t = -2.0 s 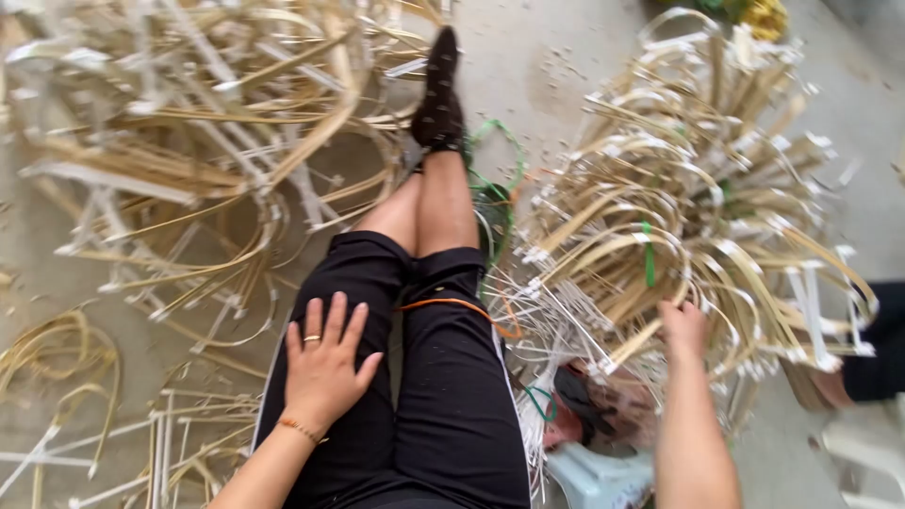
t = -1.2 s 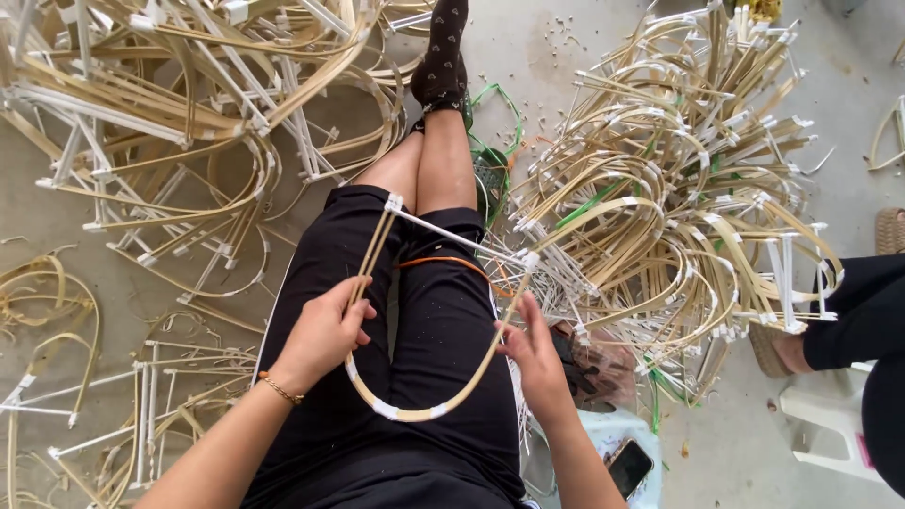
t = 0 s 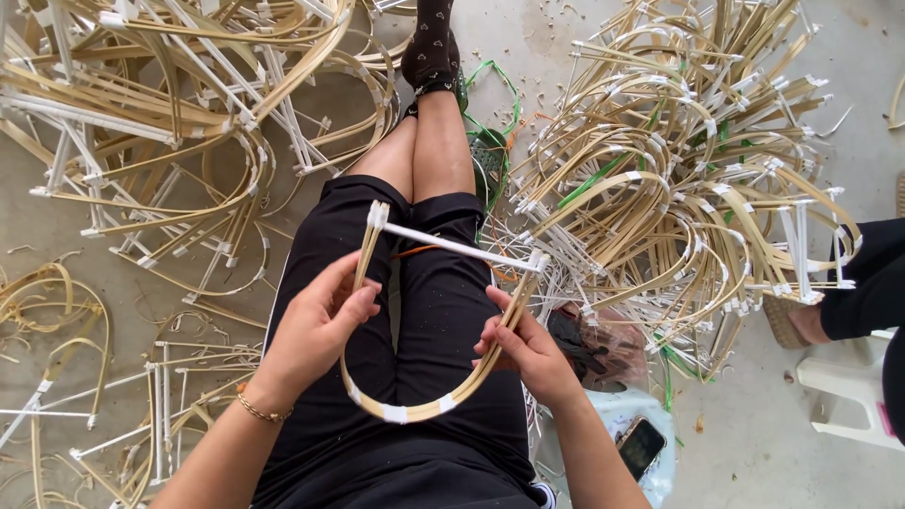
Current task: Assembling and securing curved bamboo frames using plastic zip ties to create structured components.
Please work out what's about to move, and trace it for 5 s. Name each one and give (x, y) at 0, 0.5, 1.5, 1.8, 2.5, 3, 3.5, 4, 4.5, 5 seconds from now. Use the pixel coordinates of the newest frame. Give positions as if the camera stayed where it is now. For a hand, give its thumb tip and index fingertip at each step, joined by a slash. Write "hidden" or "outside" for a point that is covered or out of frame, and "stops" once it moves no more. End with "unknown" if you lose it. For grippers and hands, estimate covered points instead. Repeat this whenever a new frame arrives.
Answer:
U-shaped bamboo frame with white crossbar: (438, 322) (446, 322) (496, 305) (449, 263) (165, 316) (85, 449) outside (70, 453) outside outside
orange plastic strip: (431, 247) (431, 247) (431, 247) (431, 247) (588, 290) outside outside outside outside outside
left hand: (369, 293)/(370, 255) (370, 283)/(373, 240) (389, 336)/(391, 281) (431, 348)/(415, 277) (217, 374)/(236, 366) (102, 444)/(128, 426) outside outside outside outside
right hand: (501, 328)/(492, 292) (506, 335)/(518, 285) (526, 316)/(530, 278) (503, 301)/(498, 269) (730, 256)/(700, 286) outside (510, 447)/(490, 458) outside outside outside/(435, 474)

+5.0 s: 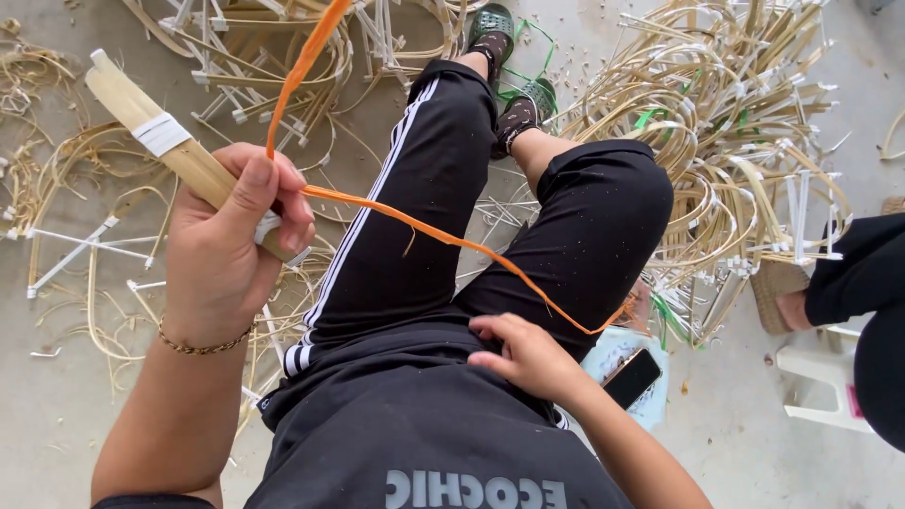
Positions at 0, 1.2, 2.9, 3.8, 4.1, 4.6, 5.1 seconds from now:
U-shaped bamboo frame with white crossbar: (184, 156) (452, 52) outside (266, 82) (317, 100) (372, 93) (431, 86)
orange plastic strip: (403, 218) (582, 97) (479, 162) stops
green plastic strip: (534, 49) (534, 49) outside (436, 74) (443, 32) (428, 64) outside
left hand: (250, 164)/(283, 191) (523, 180)/(536, 198) (277, 21)/(296, 32) (281, 96)/(233, 100) (297, 105)/(306, 60) (408, 46)/(402, 40) outside/(337, 2)
right hand: (475, 359)/(472, 326) (601, 265)/(592, 247) outside (600, 70)/(595, 80) (536, 49)/(530, 25) (452, 25)/(424, 41) (513, 23)/(508, 49)

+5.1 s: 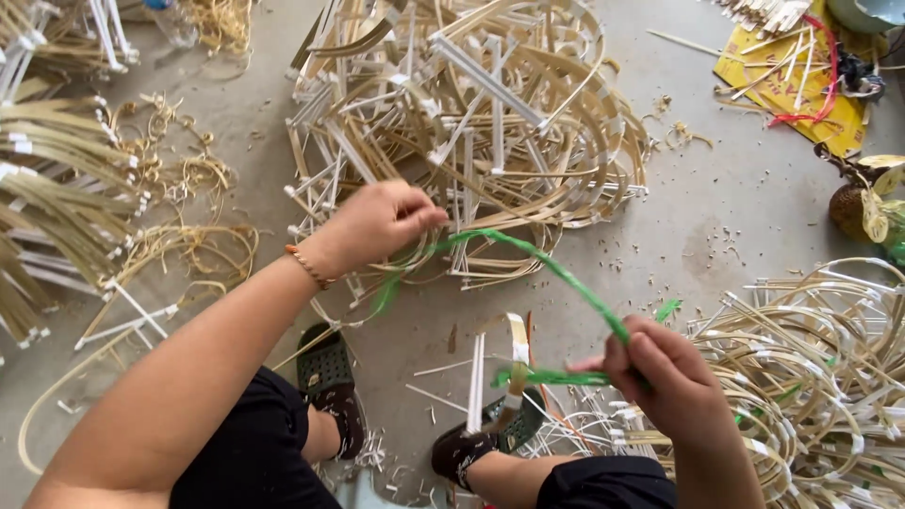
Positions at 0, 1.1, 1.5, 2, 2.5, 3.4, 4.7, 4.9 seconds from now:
U-shaped bamboo frame with white crossbar: (502, 370) (603, 336) (587, 356) (555, 343) (523, 329) (612, 338) hidden hidden
green plastic strip: (544, 262) (702, 347) (684, 351) (563, 388) (565, 330) (653, 370) (615, 330) (578, 295)
bunch of curved bamboo frames: hidden (520, 147) (485, 227) (449, 327) (431, 329) (563, 351) (495, 334) (485, 332)
left hand: (448, 232)/(441, 232) (551, 201)/(548, 182) (488, 227)/(491, 195) (466, 340)/(482, 311) (451, 385)/(415, 334) (539, 181)/(547, 166) (541, 336)/(574, 319) (557, 266)/(568, 243)
right hand: (623, 342)/(607, 366) (712, 285)/(702, 267) (680, 283)/(677, 253) (510, 340)/(493, 323) (586, 308)/(575, 285) (604, 398)/(587, 409) (640, 297)/(615, 282) (599, 342)/(582, 363)

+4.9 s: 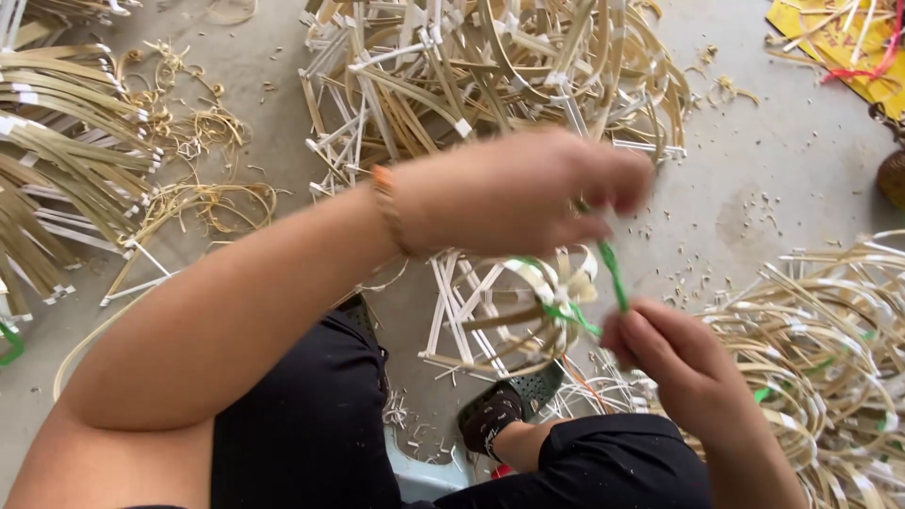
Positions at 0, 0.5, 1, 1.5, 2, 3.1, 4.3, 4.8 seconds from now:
green plastic strip: (611, 276) (556, 336) (546, 311) (538, 258) (583, 303) (557, 331) (559, 323) (557, 312)
bunch of curved bamboo frames: (502, 308) (510, 319) (519, 316) (536, 309) hidden (526, 309) (496, 333) (505, 318)
small bunch of curved bamboo frames: hidden (427, 126) (440, 145) (431, 150) (543, 267) hidden hidden hidden
bunch of taped bamboo frames: hidden hidden hidden hidden hidden (310, 122) (176, 317) (89, 293)
left hand: (587, 242)/(602, 217) (480, 225)/(475, 178) (483, 236)/(478, 229) (518, 278)/(536, 225) (563, 294)/(557, 265) (336, 168)/(341, 166) (283, 365)/(262, 357) (203, 353)/(211, 344)
right hand: (626, 327)/(605, 347) (606, 366)/(592, 373) (611, 347)/(598, 356) (554, 277)/(549, 262) (598, 267)/(576, 261) (593, 373)/(596, 381) (609, 367)/(607, 373) (618, 360)/(617, 362)

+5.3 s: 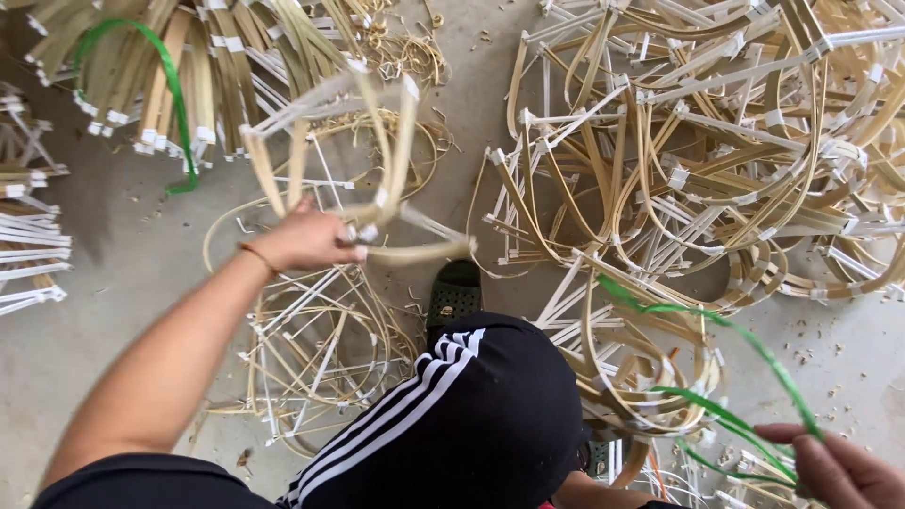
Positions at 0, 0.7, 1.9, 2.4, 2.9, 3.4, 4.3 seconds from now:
green plastic strip: (708, 374) (742, 346) (727, 434) (734, 426) (703, 401) (678, 433) (724, 447)
bunch of curved bamboo frames: (636, 368) (650, 386) (744, 457) (737, 453) (670, 425) (712, 435) (766, 464)
bunch of taped bamboo frames: (346, 170) (668, 246) hidden hidden hidden hidden hidden
thick bunch of curved bamboo frames: hidden hidden (785, 186) (800, 150) (634, 76) (648, 224) outside
left hand: (361, 262)/(338, 263) (717, 302)/(708, 283) (800, 297)/(723, 250) (850, 109)/(800, 151) (689, 166)/(700, 152) (660, 335)/(644, 311) (884, 194)/outside

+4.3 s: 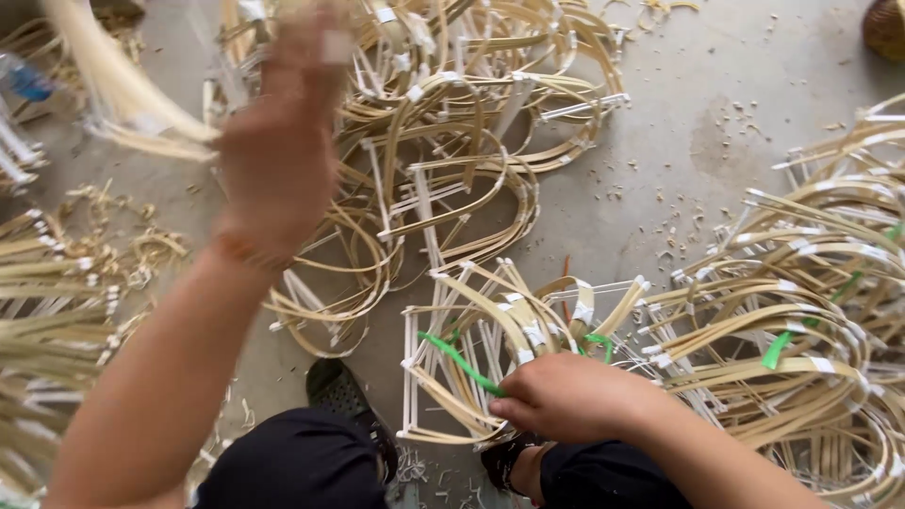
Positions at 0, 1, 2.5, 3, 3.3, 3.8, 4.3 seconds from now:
green plastic strip: (467, 368) (502, 241) (394, 350) (544, 362) (414, 321) (534, 299) hidden
bunch of curved bamboo frames: (502, 346) (489, 328) (445, 404) (437, 415) (443, 400) (439, 393) hidden
thick bunch of curved bamboo frames: (212, 78) (186, 170) (340, 311) (369, 312) (327, 303) (356, 346) (288, 344)
left hand: (335, 117)/(316, 38) (297, 188)/(337, 180) (367, 286)/(381, 273) (406, 309)/(416, 304) (369, 310)/(377, 295) (368, 357)/(326, 317) (435, 453)/(462, 428)
right hand: (495, 409)/(525, 419) (530, 274)/(520, 314) (410, 369)/(413, 364) (396, 374)/(433, 363) (419, 331)/(425, 317) (550, 239)/(532, 218) (438, 432)/(423, 392)

